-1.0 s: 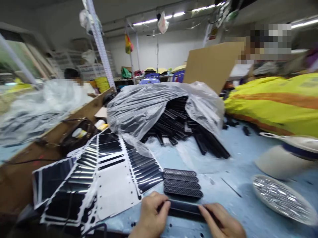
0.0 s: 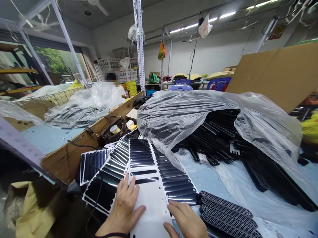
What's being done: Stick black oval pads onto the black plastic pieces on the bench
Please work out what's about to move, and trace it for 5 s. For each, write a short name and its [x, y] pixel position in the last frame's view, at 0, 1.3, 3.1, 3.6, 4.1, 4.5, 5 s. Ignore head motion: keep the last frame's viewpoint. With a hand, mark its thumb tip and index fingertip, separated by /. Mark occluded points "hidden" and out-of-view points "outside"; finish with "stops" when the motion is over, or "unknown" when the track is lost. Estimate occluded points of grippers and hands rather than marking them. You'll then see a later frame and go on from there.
white backing sheet of black oval pads: [145, 185] [146, 161] [149, 183] [152, 180] stops
black oval adhesive pad: [145, 180] hidden [178, 231] outside outside outside outside
black oval adhesive pad: [144, 173] hidden [155, 201] [154, 195] [157, 197] stops
left hand: [140, 201]/[141, 187] [129, 188]/[144, 192] [145, 202]/[144, 204] [141, 203]/[137, 195] outside/[211, 235] outside/[216, 234] [204, 222]/[199, 222]

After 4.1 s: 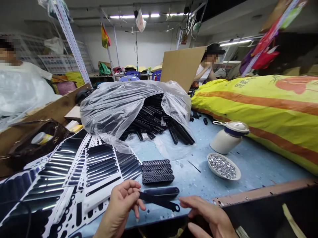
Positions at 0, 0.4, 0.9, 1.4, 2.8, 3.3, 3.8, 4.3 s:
black oval adhesive pad: [158, 201] [159, 194] [171, 172] [171, 179] [158, 182] stops
left hand: [145, 189]/[141, 188] [149, 186]/[146, 184] [143, 181]/[141, 183] [144, 201]/[148, 198] [145, 187]/[148, 182] stops
right hand: [188, 214]/[181, 197] [177, 197]/[170, 193] [177, 175]/[175, 178] [176, 182]/[175, 185] [170, 180]/[164, 180] [170, 180]/[164, 179] [170, 178]/[164, 181] [170, 178]/[165, 183]

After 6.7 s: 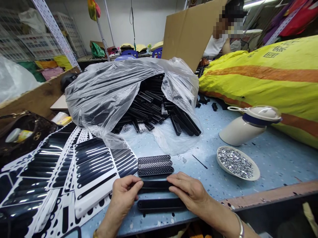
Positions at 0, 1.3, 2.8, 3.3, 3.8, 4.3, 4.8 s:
thin black pick tool: [200, 162] [202, 163] [185, 189] [183, 188] [181, 188] [184, 182] [186, 177]
left hand: [144, 181]/[143, 183] [141, 184]/[140, 180] [168, 189]/[173, 197] [168, 189]/[172, 198] [169, 189]/[172, 197] [168, 189]/[173, 196] [166, 189]/[171, 193]
right hand: [172, 186]/[164, 181] [206, 166]/[197, 163] [196, 196]/[185, 187] [187, 189]/[181, 195] [186, 189]/[180, 192] [181, 185]/[182, 195] [188, 176]/[184, 183]

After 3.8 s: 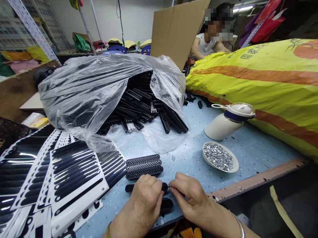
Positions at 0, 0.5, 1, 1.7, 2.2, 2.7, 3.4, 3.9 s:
thin black pick tool: [170, 187] [172, 180] [174, 174] [179, 171] stops
left hand: [158, 189]/[161, 197] [157, 189]/[162, 196] [156, 189]/[161, 192] [156, 190]/[161, 192] [131, 209]/[144, 201] [130, 209]/[144, 202] stops
right hand: [175, 187]/[169, 191] [169, 184]/[171, 193] [176, 174]/[173, 181] [166, 184]/[167, 191] [165, 183]/[167, 189] [165, 182]/[168, 189] [165, 180]/[170, 190] [161, 176]/[167, 191]

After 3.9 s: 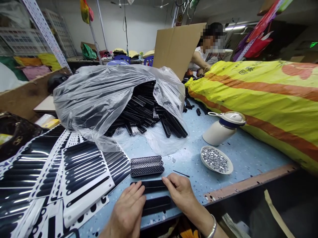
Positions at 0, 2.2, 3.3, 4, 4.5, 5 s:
white backing sheet of black oval pads: [87, 177] [84, 176] [85, 182] [86, 180] [80, 179] [82, 180]
black oval adhesive pad: [88, 192] [85, 194] [90, 201] [91, 193] [146, 172] [156, 198]
left hand: [135, 204]/[147, 199] [66, 215]/[76, 200] [65, 221]/[71, 223] [60, 213]/[65, 208] [59, 218]/[55, 208] [137, 193]/[133, 193]
right hand: [163, 176]/[168, 190] [108, 212]/[98, 214] [73, 224]/[76, 219] [80, 195]/[90, 197] [165, 185]/[161, 177] [175, 207]/[167, 199]

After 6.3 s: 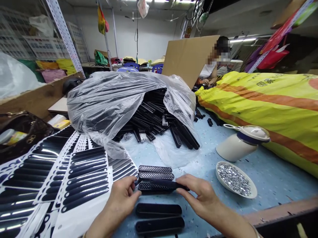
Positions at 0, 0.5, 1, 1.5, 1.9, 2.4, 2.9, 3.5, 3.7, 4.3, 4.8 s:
black oval adhesive pad: [161, 183] [158, 188] [156, 188] [155, 189] [156, 190] [155, 190] [155, 190] [156, 187] [156, 189] stops
left hand: [139, 190]/[140, 182] [139, 195]/[146, 187] [141, 193]/[146, 188] [141, 193]/[145, 188] [141, 192]/[145, 187] [140, 193]/[144, 187] [141, 194]/[145, 188] stops
right hand: [180, 186]/[174, 185] [175, 188]/[167, 188] [170, 188]/[162, 188] [170, 188]/[164, 194] [170, 191]/[164, 195] [170, 189]/[165, 195] [169, 189]/[169, 201] [173, 187]/[165, 188] [172, 188]/[165, 189] [171, 189]/[164, 193] [170, 188]/[164, 193]

